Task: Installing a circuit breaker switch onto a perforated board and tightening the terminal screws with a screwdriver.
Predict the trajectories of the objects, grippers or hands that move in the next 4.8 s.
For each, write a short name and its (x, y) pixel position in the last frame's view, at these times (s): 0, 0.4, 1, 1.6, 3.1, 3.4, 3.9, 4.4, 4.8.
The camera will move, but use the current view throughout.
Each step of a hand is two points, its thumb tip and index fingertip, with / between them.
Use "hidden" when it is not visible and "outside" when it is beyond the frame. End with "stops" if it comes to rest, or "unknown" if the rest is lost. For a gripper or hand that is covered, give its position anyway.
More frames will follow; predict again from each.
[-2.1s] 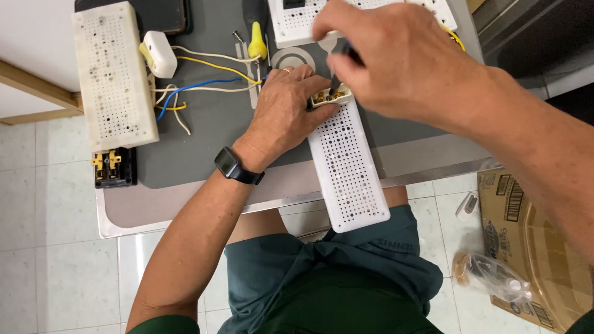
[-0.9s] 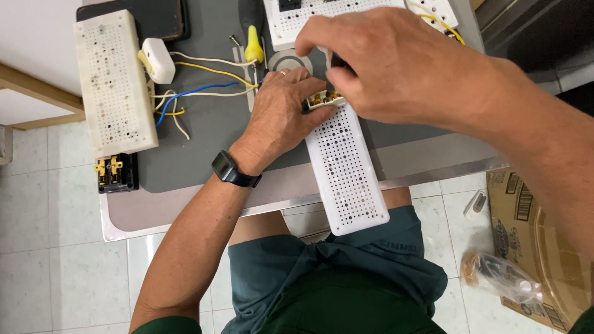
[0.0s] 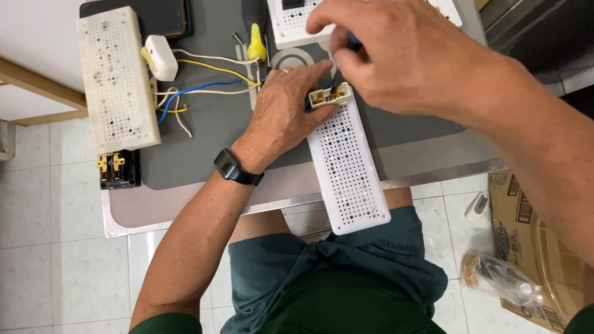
black precision screwdriver with blue cap: (343, 59) (343, 65) (363, 69) (371, 96) (365, 149) (359, 143) (366, 123) (346, 142) (361, 143)
cream socket module with brass terminals and blue wire: (329, 96) (329, 97) (326, 99) (325, 95) (401, 66) (397, 52) (501, 30) (485, 13) (480, 7)
narrow white perforated board: (347, 165) (347, 165) (347, 165) (371, 149) (379, 143) (374, 145) (378, 136) (364, 138) (369, 158)
left hand: (337, 108)/(330, 65) (337, 108)/(335, 82) (335, 106)/(323, 94) (339, 104)/(325, 79) (366, 56)/(354, 44) (345, 39)/(337, 25) (371, 10)/outside outside outside/(447, 2)
right hand: (351, 49)/(317, 32) (346, 64)/(311, 46) (365, 75)/(336, 46) (374, 96)/(371, 98) (369, 159)/(365, 135) (370, 156)/(362, 134) (381, 133)/(367, 116) (361, 149)/(353, 135) (364, 145)/(356, 133)

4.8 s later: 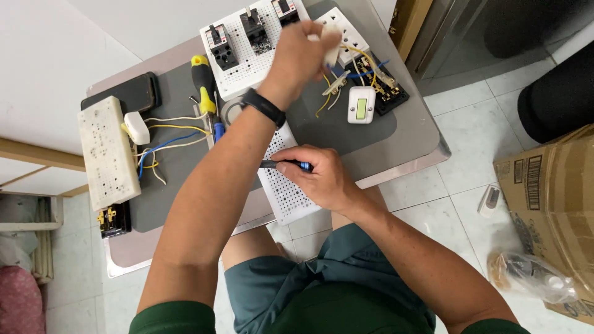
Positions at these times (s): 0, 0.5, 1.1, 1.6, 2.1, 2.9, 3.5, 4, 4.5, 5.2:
black precision screwdriver with blue cap: (278, 165) (271, 162) (359, 166) (453, 48) (384, 32) (436, 4) (418, 7) (415, 38) (426, 44) (427, 39)
cream socket module with brass terminals and blue wire: (331, 45) (326, 68) stops
narrow white perforated board: (286, 176) (276, 152) (309, 99) (379, 64) (350, 59) (362, 17) (356, 38) (361, 28) stops
yellow and black screwdriver: (204, 93) (204, 93) (204, 93) (204, 93) (204, 93) (204, 93) (204, 93) (204, 93) (204, 93) (188, 99)
blue-handled screwdriver: (218, 131) (218, 131) (218, 131) (218, 131) (218, 131) (218, 131) (218, 131) (218, 131) (218, 131) (192, 132)
left hand: (338, 34)/(332, 39) (239, 82)/(234, 68) (250, 40)/(254, 24) (336, 20)/(333, 15) (344, 80)/(332, 55) (351, 29)/(327, 15) (318, 186)/(324, 197) unknown
right hand: (281, 166)/(273, 158) (288, 163)/(278, 156) (392, 149)/(381, 151) (439, 53)/(436, 39) (378, 53)/(372, 43) (416, 23)/(414, 7) (401, 23)/(399, 13) (412, 9)/(413, 4) (423, 18)/(423, 11) (420, 21)/(420, 21)

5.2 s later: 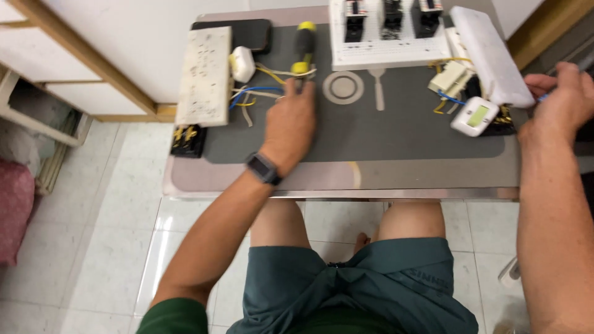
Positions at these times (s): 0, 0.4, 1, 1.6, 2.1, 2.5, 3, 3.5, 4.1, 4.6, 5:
black precision screwdriver with blue cap: (557, 88) (586, 58) outside hidden hidden hidden (425, 112) (347, 90) (326, 93) (328, 119) (327, 109)
white perforated board with three circuit breakers: (390, 26) (390, 26) (398, 33) (387, 92) (392, 125) (372, 128) (363, 129) (359, 127) stops
yellow and black screwdriver: (302, 61) (278, 63) (287, 74) stops
blue-handled screwdriver: (298, 95) (285, 88) (297, 104) stops
left hand: (304, 101)/(309, 92) (294, 104)/(285, 94) (371, 44)/outside (343, 108)/(359, 26) (345, 146)/(329, 98) (306, 162)/(293, 136) (334, 149)/(317, 100) stops
right hand: (559, 68)/(556, 69) (560, 67)/(556, 68) (578, 65)/(560, 72) (571, 66)/(555, 77) (562, 88)/(558, 97) unknown

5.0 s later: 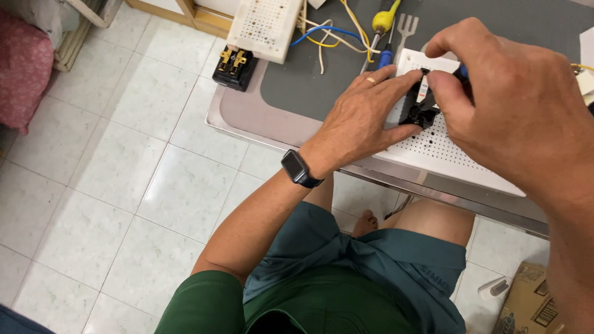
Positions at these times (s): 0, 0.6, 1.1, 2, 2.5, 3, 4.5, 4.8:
black precision screwdriver with blue cap: (444, 91) (450, 87) (462, 77) (462, 84) (459, 94) (458, 85) stops
white perforated board with three circuit breakers: (455, 125) (458, 124) (461, 129) (464, 136) (461, 133) stops
left hand: (414, 131)/(418, 75) (414, 130)/(419, 74) (416, 130)/(420, 70) (421, 129)/(431, 74) (414, 130)/(416, 74) (413, 129)/(415, 76) (418, 129)/(425, 83) (417, 128)/(421, 86)
right hand: (445, 70)/(441, 49) (451, 55)/(449, 50) (452, 64)/(434, 29) (462, 79)/(424, 59) (433, 81)/(464, 85) (453, 76)/(443, 55) (445, 78)/(428, 58) (446, 72)/(432, 57)

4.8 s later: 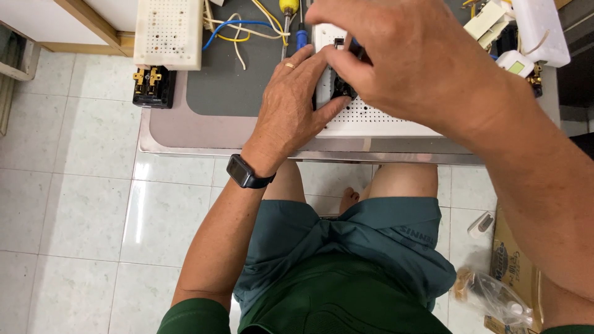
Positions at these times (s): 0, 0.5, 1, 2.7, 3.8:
black precision screwdriver with blue cap: (353, 51) (356, 54) (355, 51) (364, 46) (363, 45)
right hand: (339, 38)/(320, 26) (338, 43)/(321, 10) (338, 38)/(325, 10) (353, 36)/(328, 9) (357, 32)/(325, 24)

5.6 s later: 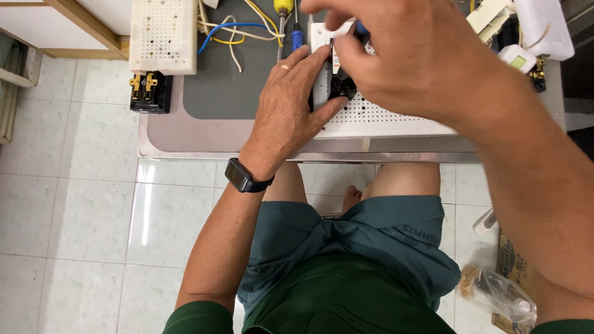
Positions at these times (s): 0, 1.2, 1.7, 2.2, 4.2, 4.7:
black precision screwdriver with blue cap: (355, 42) (348, 61) (352, 47) (354, 46) (344, 36) hidden
left hand: (344, 100)/(327, 49) (339, 98)/(326, 50) (345, 99)/(332, 54) (344, 99)/(330, 48) (339, 102)/(332, 52) (339, 100)/(329, 70)
right hand: (351, 31)/(312, 6) (347, 76)/(303, 8) (348, 38)/(342, 23) (359, 44)/(306, 27) (335, 39)/(288, 6) (329, 40)/(315, 21)

